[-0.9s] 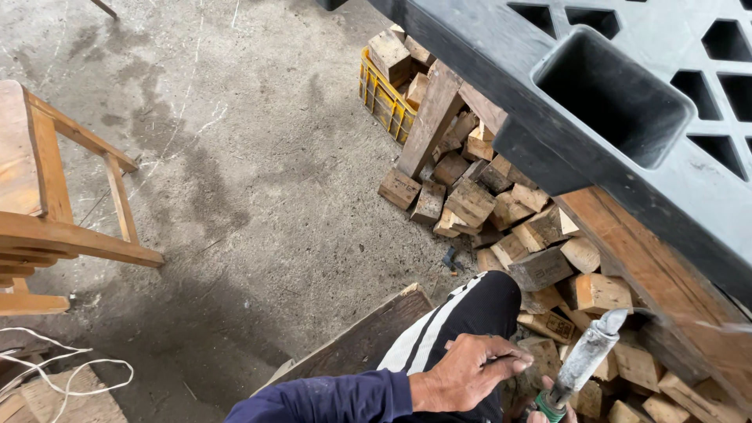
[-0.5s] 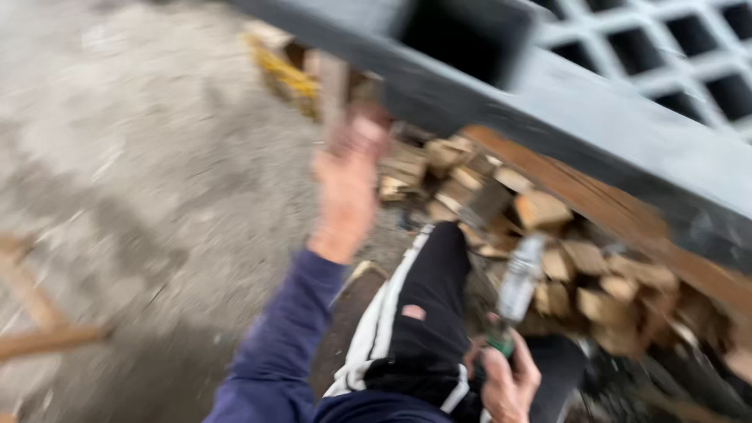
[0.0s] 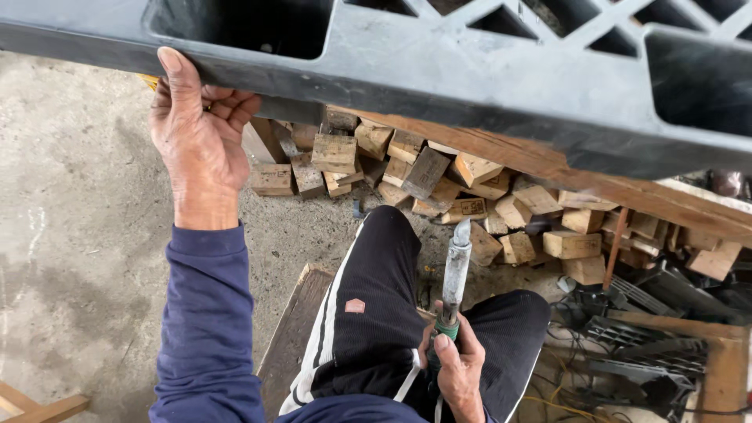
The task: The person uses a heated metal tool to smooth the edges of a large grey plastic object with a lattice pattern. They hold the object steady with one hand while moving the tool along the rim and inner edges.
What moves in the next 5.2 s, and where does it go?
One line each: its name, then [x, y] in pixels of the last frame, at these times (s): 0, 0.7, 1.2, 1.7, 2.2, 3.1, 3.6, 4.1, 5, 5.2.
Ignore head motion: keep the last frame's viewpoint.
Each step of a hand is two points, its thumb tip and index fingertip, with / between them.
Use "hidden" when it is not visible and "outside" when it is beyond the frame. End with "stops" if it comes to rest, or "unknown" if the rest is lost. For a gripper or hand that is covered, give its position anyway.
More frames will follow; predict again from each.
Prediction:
grey plastic lattice pallet: [470, 59] [263, 96] [265, 103] [238, 102] stops
soldering iron with green handle: [454, 288] [523, 290] [431, 249] [382, 227] [374, 224] stops
left hand: [169, 56]/[198, 66] [496, 87]/[508, 83] [310, 164]/[327, 166] [273, 175]/[302, 197] [288, 163]/[315, 129] [289, 169]/[303, 131] [295, 166]/[312, 132] [291, 164]/[311, 130] [294, 161]/[319, 126] [291, 160]/[316, 124]
right hand: [439, 334]/[438, 303] [493, 336]/[490, 307] [427, 300]/[429, 270] [387, 276]/[399, 244] [374, 270]/[387, 239] stops

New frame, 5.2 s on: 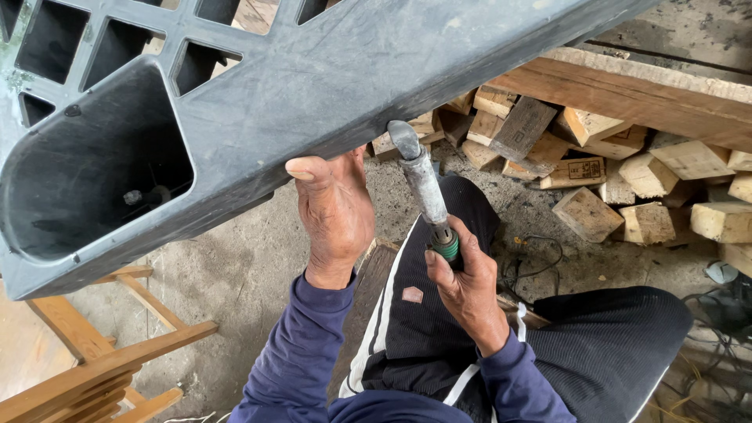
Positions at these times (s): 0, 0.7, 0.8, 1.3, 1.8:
soldering iron with green handle: [428, 197] [431, 200] [427, 200] [428, 208] [498, 256]
left hand: [296, 169]/[330, 108] [297, 177]/[326, 104] [295, 173]/[327, 104] [325, 174]/[337, 166] [404, 128]/[392, 129]
right hand: [427, 255]/[445, 218] [432, 257]/[447, 222] [432, 259]/[446, 224] [437, 268]/[451, 233] [485, 310]/[492, 277]

